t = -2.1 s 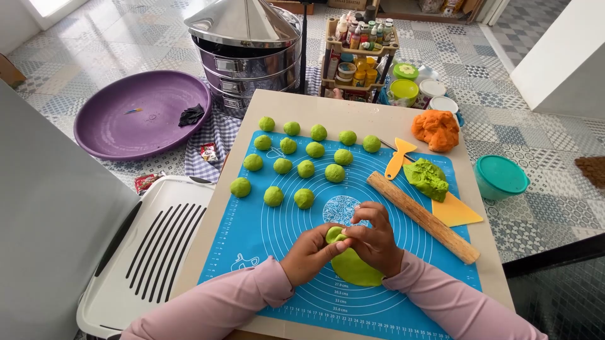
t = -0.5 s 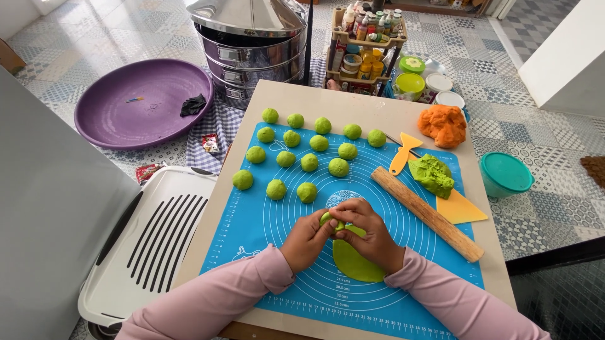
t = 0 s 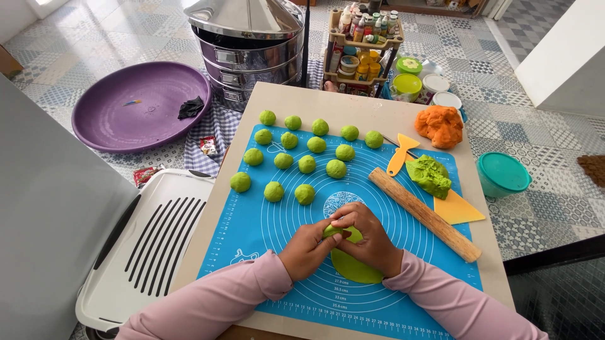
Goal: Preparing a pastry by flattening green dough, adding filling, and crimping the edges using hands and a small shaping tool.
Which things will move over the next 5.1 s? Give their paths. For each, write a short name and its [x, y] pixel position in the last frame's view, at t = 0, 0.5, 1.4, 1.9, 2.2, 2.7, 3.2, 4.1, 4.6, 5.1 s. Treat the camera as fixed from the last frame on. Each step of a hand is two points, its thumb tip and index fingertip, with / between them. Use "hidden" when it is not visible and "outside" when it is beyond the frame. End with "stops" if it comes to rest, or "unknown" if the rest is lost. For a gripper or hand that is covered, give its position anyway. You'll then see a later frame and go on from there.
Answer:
left hand: [341, 236]/[350, 230] [336, 235]/[351, 220] [336, 227]/[346, 229] [344, 233]/[352, 236] [348, 243]/[352, 230] [337, 224]/[348, 220] [332, 223]/[331, 216] [338, 232]/[349, 221] [339, 229]/[347, 229] [343, 232]/[347, 234]
right hand: [330, 239]/[333, 226] [331, 239]/[328, 222] [330, 246]/[332, 219] [333, 246]/[331, 225] [335, 243]/[333, 234] [324, 247]/[327, 208] [332, 242]/[334, 226] [338, 236]/[338, 217] [352, 242]/[333, 216] [334, 246]/[332, 230]

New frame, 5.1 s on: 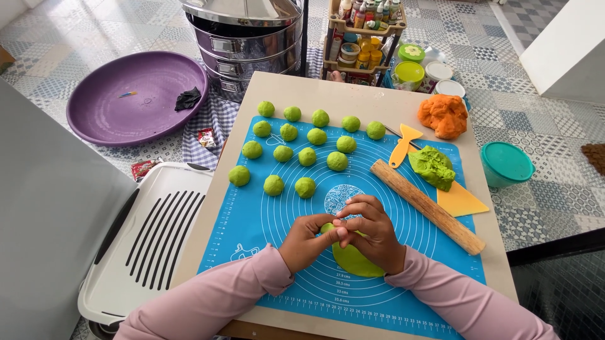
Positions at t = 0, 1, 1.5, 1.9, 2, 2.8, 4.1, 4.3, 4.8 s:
small green dough filling: [331, 229] [364, 234] [364, 239] [370, 251] [369, 247] [360, 233] [379, 242] [376, 236] [375, 239]
left hand: [346, 227]/[350, 228] [374, 235]/[375, 229] [380, 246]/[378, 243] [384, 264]/[386, 241] [381, 258]/[382, 249] [370, 239]/[372, 232] [378, 258]/[376, 225] [373, 245]/[372, 231] [373, 248]/[369, 235]
right hand: [337, 241]/[334, 224] [359, 247]/[359, 218] [358, 248]/[357, 229] [364, 250]/[361, 237] [363, 248]/[360, 234] [360, 246]/[357, 217] [368, 255]/[381, 234] [362, 245]/[375, 227] [366, 245]/[367, 228]

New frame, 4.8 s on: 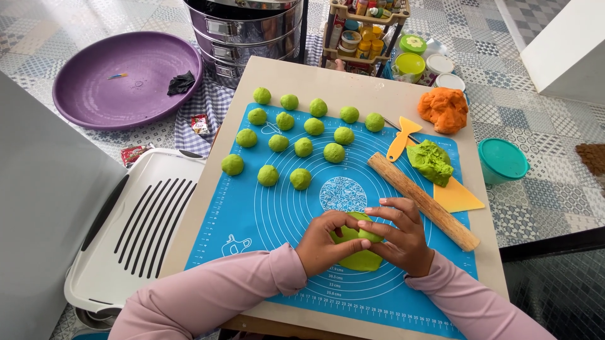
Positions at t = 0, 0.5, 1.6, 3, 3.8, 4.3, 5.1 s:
small green dough filling: [370, 234] [363, 237] [354, 237] [350, 231] hidden hidden hidden
flat green dough wrapper: [356, 247] [356, 247] [356, 247] [355, 242] [353, 224] [351, 226] [345, 227]
left hand: [368, 243]/[364, 229] [377, 250]/[372, 228] [340, 209]/[343, 185] [361, 268]/[368, 234] [354, 237]/[358, 225] [342, 240]/[347, 209] [329, 225]/[339, 213]
right hand: [360, 239]/[362, 223] [354, 240]/[354, 224] [348, 246]/[345, 232] [368, 262]/[370, 258] [359, 231]/[359, 228] [358, 220]/[359, 223] [342, 210]/[347, 213]

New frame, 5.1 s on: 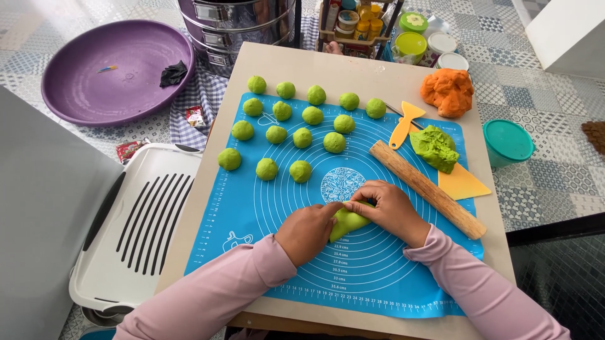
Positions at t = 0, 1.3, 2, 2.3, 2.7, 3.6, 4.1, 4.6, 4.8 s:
flat green dough wrapper: [349, 221] [357, 215] [357, 215] [356, 215] [353, 215] [344, 216] [339, 219] [364, 194] [339, 223]
left hand: [331, 220]/[342, 206] [355, 254]/[362, 207] [359, 282]/[348, 221] [359, 294]/[351, 229] [361, 308]/[352, 235] [335, 232]/[350, 214] [318, 220]/[327, 199] [337, 227]/[337, 200] [349, 217]/[351, 203]
right hand: [345, 203]/[350, 206] [368, 219]/[359, 203] [374, 244]/[365, 202] [377, 249]/[368, 200] [376, 253]/[368, 203] [359, 221]/[347, 206] [352, 223]/[338, 208] [365, 196]/[358, 178] [350, 223]/[341, 202]

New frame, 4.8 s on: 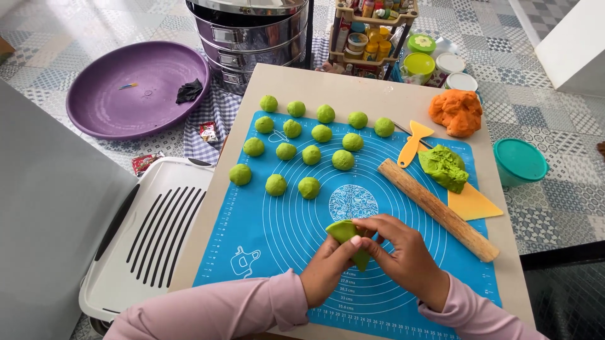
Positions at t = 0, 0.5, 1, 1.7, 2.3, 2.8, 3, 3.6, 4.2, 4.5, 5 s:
flat green dough wrapper: [350, 242] [352, 248] [356, 256] [361, 254] [365, 265] [370, 274] [372, 282] [356, 240] [350, 257] [356, 245] [358, 247]
small yellow shaping tool: [413, 144] [413, 144] [413, 144] [413, 144] [413, 144] [413, 144] [413, 144] [413, 144] [413, 144] [408, 136] [420, 130]
left hand: [359, 237]/[361, 221] [357, 251]/[361, 227] [361, 271]/[347, 214] [365, 261]/[370, 244] [369, 271]/[372, 269] [373, 283]/[378, 273] [374, 286]/[380, 273] [353, 247]/[356, 229] [330, 251]/[333, 228] [350, 290]/[365, 257] [354, 286]/[373, 255]
right hand: [360, 243]/[352, 221] [373, 234]/[350, 221] [357, 241]/[355, 245] [367, 237]/[359, 235] [377, 241]/[349, 229] [371, 237]/[343, 239] [357, 251]/[348, 251] [366, 238]/[354, 218] [400, 211]/[395, 192] [409, 162]/[391, 155] [412, 149]/[404, 153]

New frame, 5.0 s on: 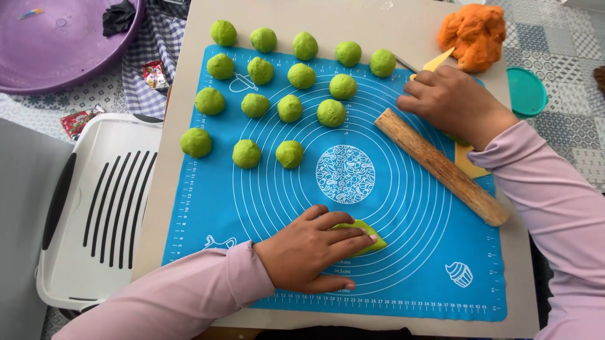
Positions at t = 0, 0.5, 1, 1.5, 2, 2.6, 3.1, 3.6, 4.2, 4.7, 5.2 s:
flat green dough wrapper: [359, 237] [366, 239] [368, 239] [362, 249] [355, 244] [352, 242] [346, 245] stops
small yellow shaping tool: [431, 68] [406, 234] [402, 242] [398, 244] [397, 226] [383, 224] [389, 209] [379, 223] [365, 227] [363, 222] [356, 230]
left hand: [356, 285]/[376, 241] [360, 299]/[377, 249] [361, 298]/[376, 248] [362, 277]/[371, 234] [353, 250]/[353, 227] [351, 242]/[347, 229] [340, 221]/[342, 210] [332, 207]/[341, 198] [333, 206]/[340, 198] [330, 198]/[339, 191] [331, 200]/[337, 193]
right hand: [420, 96]/[410, 102] [422, 236]/[434, 235] [402, 246]/[409, 228] [396, 246]/[392, 240] [414, 224]/[397, 205] [390, 223]/[376, 208] [383, 216]/[370, 201] [370, 226]/[367, 216] [356, 230]/[354, 223] [354, 224]/[355, 223] [347, 232]/[347, 229]

